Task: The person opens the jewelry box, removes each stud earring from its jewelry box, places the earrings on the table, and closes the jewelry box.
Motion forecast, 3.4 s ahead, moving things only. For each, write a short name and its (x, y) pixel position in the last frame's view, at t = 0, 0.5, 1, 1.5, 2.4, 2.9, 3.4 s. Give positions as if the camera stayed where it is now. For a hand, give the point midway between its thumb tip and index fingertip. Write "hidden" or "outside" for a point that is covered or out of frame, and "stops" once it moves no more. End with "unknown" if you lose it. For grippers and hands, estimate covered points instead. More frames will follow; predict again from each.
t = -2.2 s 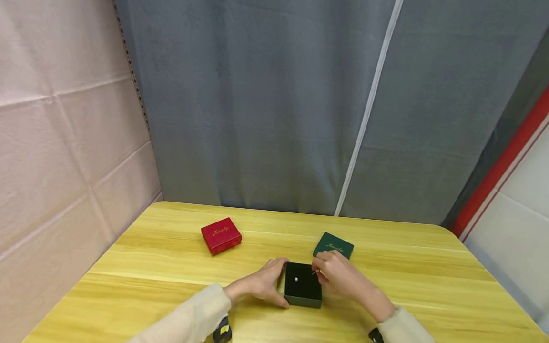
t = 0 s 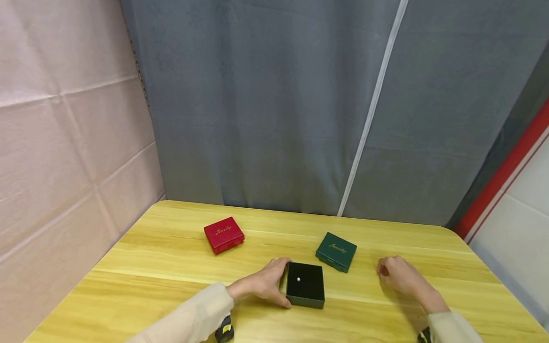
right hand: (382, 279) (382, 279) (383, 280) (379, 277) (349, 267) (333, 265) (317, 271)

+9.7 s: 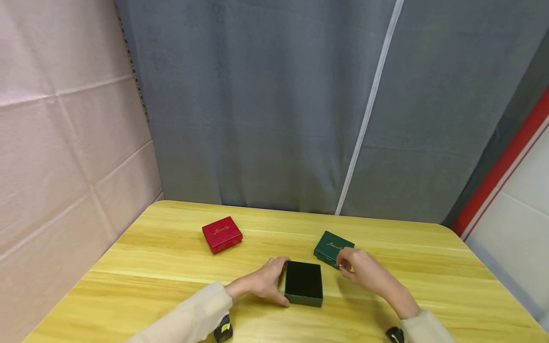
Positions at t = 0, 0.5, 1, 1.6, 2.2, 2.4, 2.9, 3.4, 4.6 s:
small stud earring: (340, 266) (360, 270) (375, 273) (382, 279) (381, 283) (380, 284) (380, 283) hidden hidden
right hand: (341, 270) (359, 273) (375, 277) (385, 286) (383, 289) (382, 289) (381, 289) (378, 283) (340, 255)

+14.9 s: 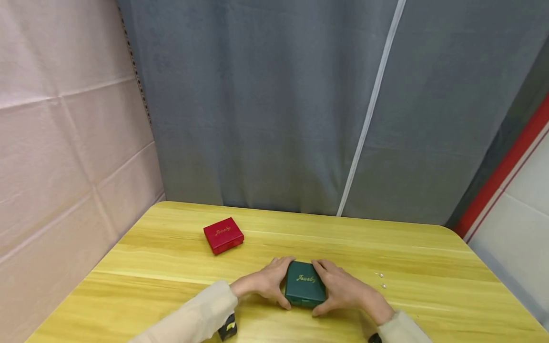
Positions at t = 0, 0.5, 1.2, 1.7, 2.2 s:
green jewelry box base with black insert: hidden (304, 305) (312, 285) (314, 269) (317, 261)
green jewelry box lid with gold lettering: hidden (306, 282) (312, 264) (315, 250) (317, 243)

